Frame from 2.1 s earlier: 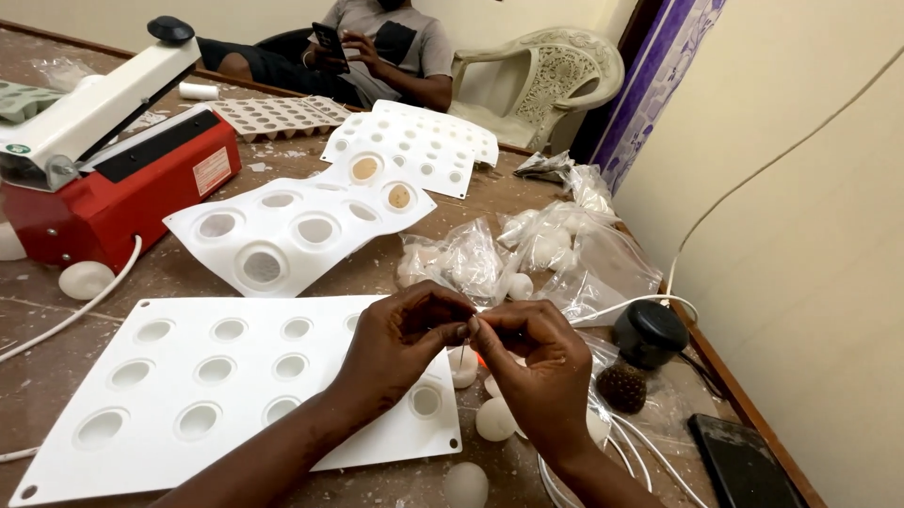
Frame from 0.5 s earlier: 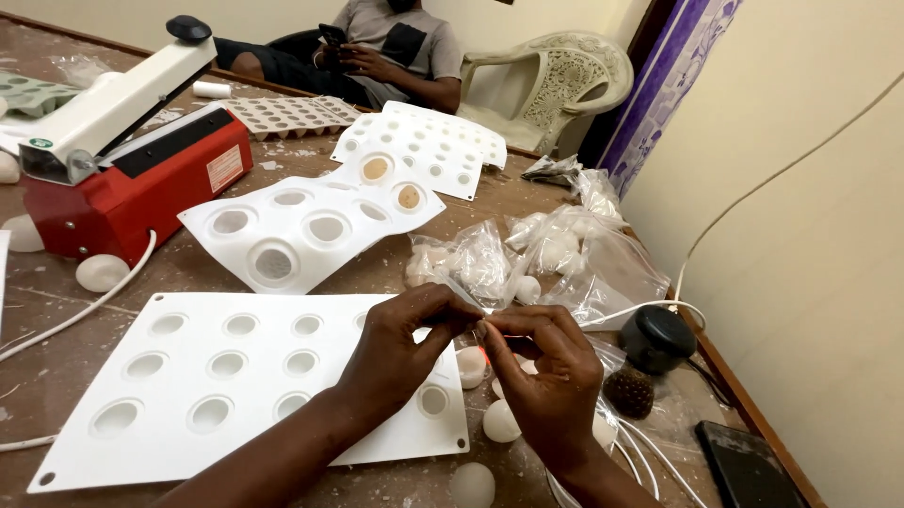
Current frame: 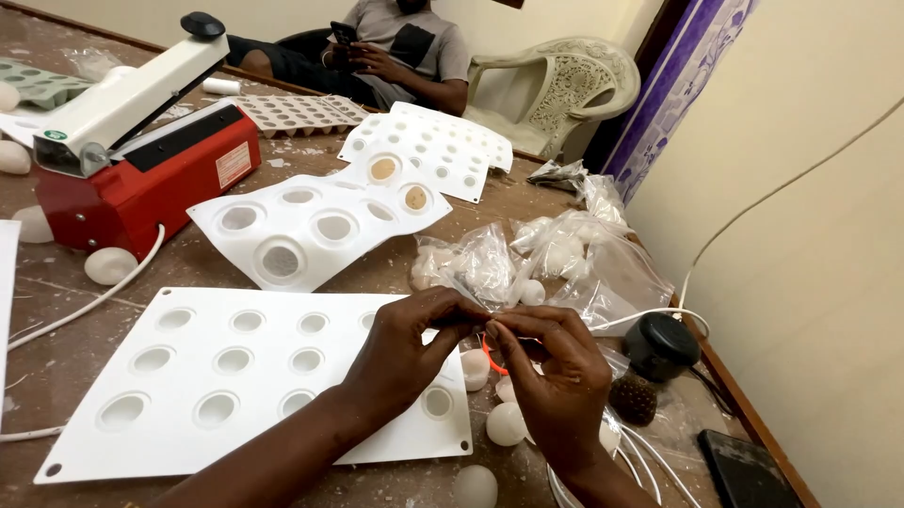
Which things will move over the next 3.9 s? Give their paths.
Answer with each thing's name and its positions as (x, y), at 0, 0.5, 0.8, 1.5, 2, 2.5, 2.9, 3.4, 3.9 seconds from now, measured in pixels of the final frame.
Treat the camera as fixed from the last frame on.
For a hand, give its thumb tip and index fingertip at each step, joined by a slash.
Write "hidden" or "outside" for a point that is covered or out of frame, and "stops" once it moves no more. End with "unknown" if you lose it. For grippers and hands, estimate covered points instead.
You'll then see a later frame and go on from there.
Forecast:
metal sewing needle: (480, 327) (463, 359) (460, 362) (465, 370) (464, 372) (469, 373) (468, 376) (469, 368) (470, 363)
short white wick thread: (489, 320) (474, 319) (480, 315) (475, 334) (474, 335) (468, 331) (474, 323) stops
left hand: (471, 328)/(480, 315) (477, 333)/(490, 306) (476, 334)/(485, 308) (474, 335)/(472, 321) (479, 343)/(470, 330) (464, 328)/(459, 319) (470, 323)/(482, 303) (474, 328)/(477, 320) (471, 329)/(466, 321)
right hand: (496, 331)/(500, 317) (498, 331)/(493, 320) (499, 332)/(490, 318) (490, 339)/(482, 334) (483, 346)/(474, 340) stops

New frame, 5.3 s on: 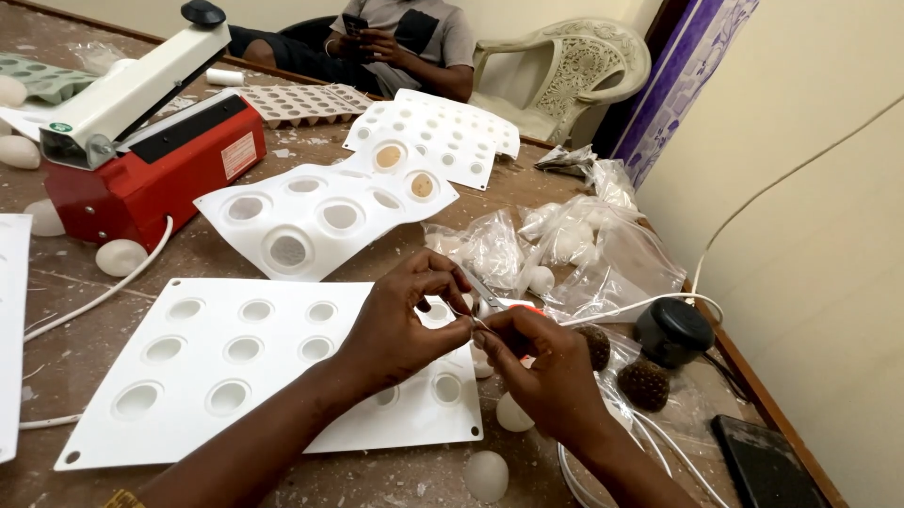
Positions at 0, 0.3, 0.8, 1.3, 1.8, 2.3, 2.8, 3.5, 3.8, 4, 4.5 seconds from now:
short white wick thread: (476, 322) (478, 321) (478, 326) (471, 323) (472, 321) (471, 313) (476, 318) (488, 319) (491, 318) stops
left hand: (469, 328)/(458, 316) (470, 325)/(453, 317) (466, 318)/(448, 317) (467, 322)/(455, 318) (470, 324)/(460, 317) (463, 309)/(466, 309) (471, 316)/(472, 309) (475, 319)/(476, 308) (468, 320)/(468, 308) (465, 320)/(465, 307) (462, 312)/(464, 302)
right hand: (481, 342)/(484, 331) (481, 338)/(474, 333) (489, 339)/(487, 329) (478, 340)/(478, 319) (481, 340)/(479, 326) (486, 332)/(479, 330) (489, 332)/(483, 329) (509, 322)/(504, 320) (515, 321)/(512, 323) (521, 317)/(519, 322) (520, 322)/(519, 329)

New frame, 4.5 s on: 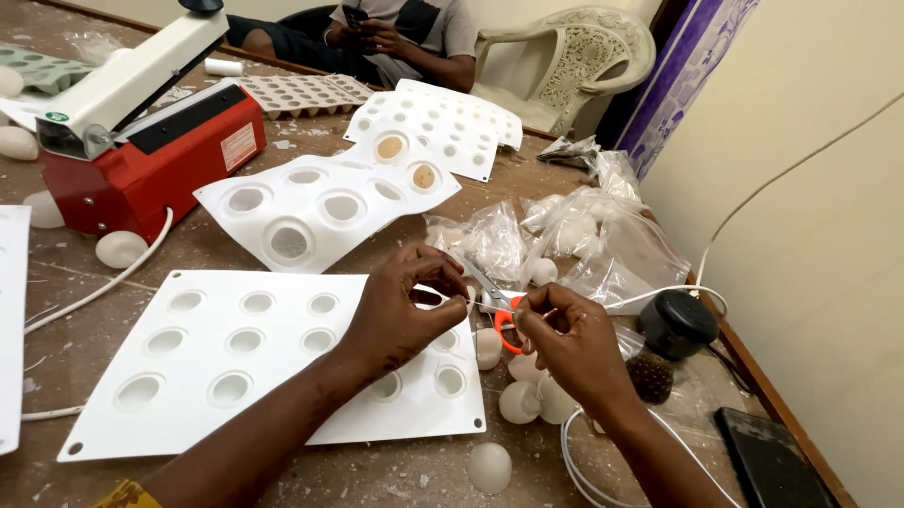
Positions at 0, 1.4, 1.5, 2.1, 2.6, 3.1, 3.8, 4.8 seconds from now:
white silicone mold with fifteen cavities: (281, 354) (281, 354) (281, 354) (281, 354) (295, 355) (270, 329) stops
metal sewing needle: (472, 325) (484, 310) (504, 307) (537, 267) (515, 280) (403, 380) stops
short white wick thread: (497, 308) (495, 323) (502, 327) (514, 324) (502, 343) (439, 470) (438, 463) (442, 461)
left hand: (463, 302)/(464, 292) (455, 297)/(453, 291) (449, 291)/(450, 280) (407, 312)/(402, 297) (403, 432)/(416, 358) (368, 287)/(372, 258) (382, 291)/(389, 256) (381, 291)/(392, 262)
right hand: (521, 313)/(520, 319) (499, 327)/(507, 317) (507, 321)/(501, 308) (521, 301)/(515, 298) (506, 318)/(493, 314) (418, 413)/(413, 424) (421, 400)/(411, 412) (418, 398)/(410, 407)

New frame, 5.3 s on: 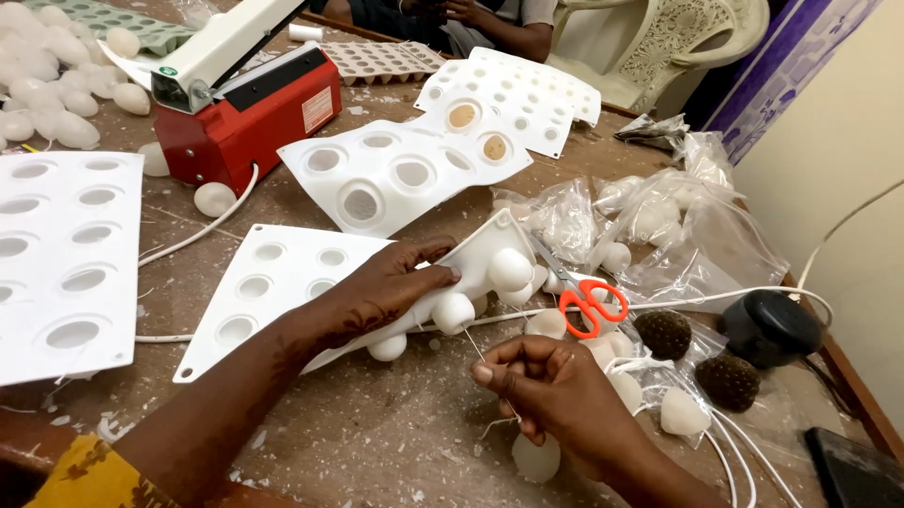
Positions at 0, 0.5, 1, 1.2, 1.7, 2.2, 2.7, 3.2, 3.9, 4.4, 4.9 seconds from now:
white silicone mold with fifteen cavities: (347, 294) (352, 299) (361, 313) (364, 315) (373, 317) (379, 316) (376, 316) (370, 313) (388, 315) stops
metal sewing needle: (475, 347) (480, 346) (484, 358) (485, 356) (473, 310) (468, 299) (468, 272) (446, 251) (436, 242) (427, 228) (427, 228)
short white wick thread: (493, 426) (506, 418) (509, 411) (509, 408) (507, 345) (509, 356) (501, 355) (506, 350) (465, 281) (453, 272) (448, 277)
left hand: (455, 272)/(472, 261) (466, 281)/(478, 260) (478, 308)/(478, 279) (487, 307)/(480, 298) (467, 331)/(474, 290) (459, 322)/(468, 298) (470, 304)/(476, 292) (462, 266)/(469, 273) (448, 247)/(450, 255) (433, 230)/(439, 237) (434, 232)/(435, 232)
right hand: (487, 370)/(486, 375) (490, 366)/(489, 368) (489, 367)/(491, 357) (487, 368)/(493, 354) (496, 365)/(497, 348) (504, 370)/(496, 338) (499, 368)/(491, 335) (490, 372)/(487, 310) (494, 350)/(501, 326) (495, 358)/(508, 325) (493, 368)/(508, 327)

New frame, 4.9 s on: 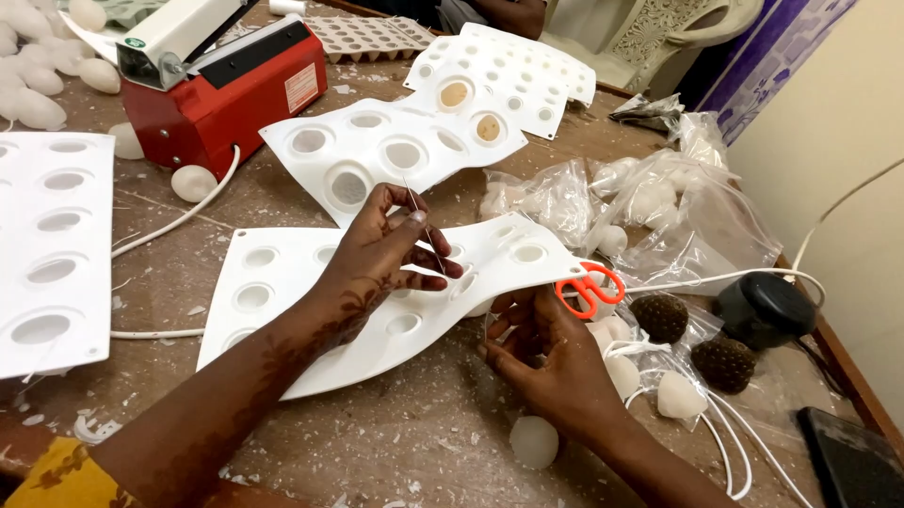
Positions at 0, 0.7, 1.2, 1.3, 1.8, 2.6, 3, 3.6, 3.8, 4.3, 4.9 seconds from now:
metal sewing needle: (417, 209) (477, 233) (505, 307) (515, 305) (523, 299) hidden hidden hidden hidden hidden hidden
short white wick thread: (439, 260) (430, 340) stops
left hand: (425, 213)/(426, 213) (468, 249)/(474, 234) (498, 317)/(513, 290) (495, 316)/(512, 292) (496, 308)/(501, 293) (508, 325)/(510, 305) (485, 326)/(493, 294) (480, 301)/(477, 278) (479, 292)/(476, 269) (464, 279)/(461, 251) (456, 260)/(452, 238)
right hand: (486, 353)/(501, 311) (603, 290)/(595, 272) (519, 333)/(513, 313) (541, 313)/(536, 291) (645, 338)/(641, 328) (630, 335)/(637, 323) (588, 381)/(568, 346) (686, 226)/(680, 283) (650, 247)/(642, 280) (542, 360)/(522, 321) (553, 441)/(526, 397)

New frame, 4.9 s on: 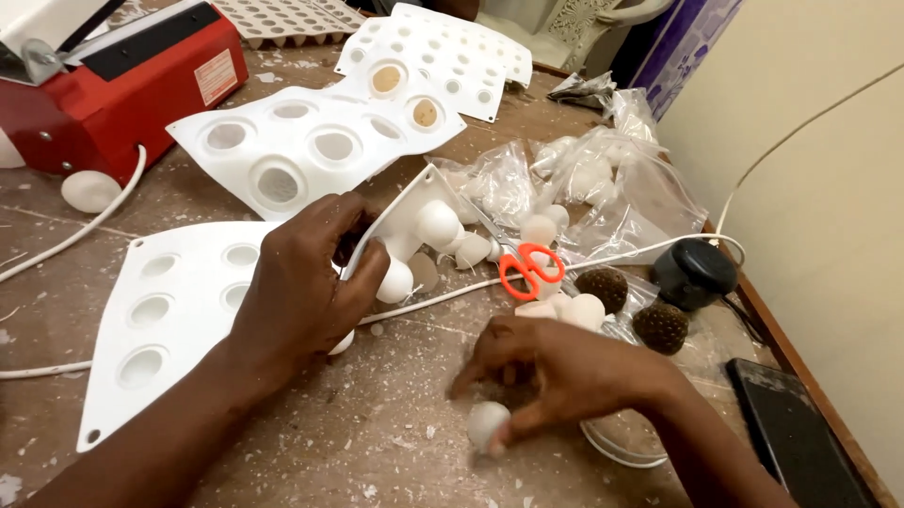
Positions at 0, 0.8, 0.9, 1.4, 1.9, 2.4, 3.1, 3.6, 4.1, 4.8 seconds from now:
white silicone mold with fifteen cavities: (275, 299) (268, 297) (261, 295) (256, 294) (261, 296) (264, 304) (283, 294) stops
translucent white wax dome: (489, 425) (478, 300) (507, 306) stops
left hand: (379, 246)/(374, 222) (371, 241)/(369, 218) (368, 243)/(364, 221) (353, 231)/(351, 211) (357, 234)/(352, 217) (382, 252)/(380, 227) (445, 348)/(451, 313) (601, 336)/(591, 289) (566, 297)/(561, 249) (582, 276)/(571, 268)
right hand: (493, 421)/(465, 380) (479, 316)/(467, 302) (493, 274)/(484, 259) (428, 309)/(403, 266) (518, 247)/(507, 201) (485, 326)/(476, 302) (616, 304)/(607, 299) (613, 302)/(610, 302) (608, 311)/(609, 309) (606, 269)/(599, 253)

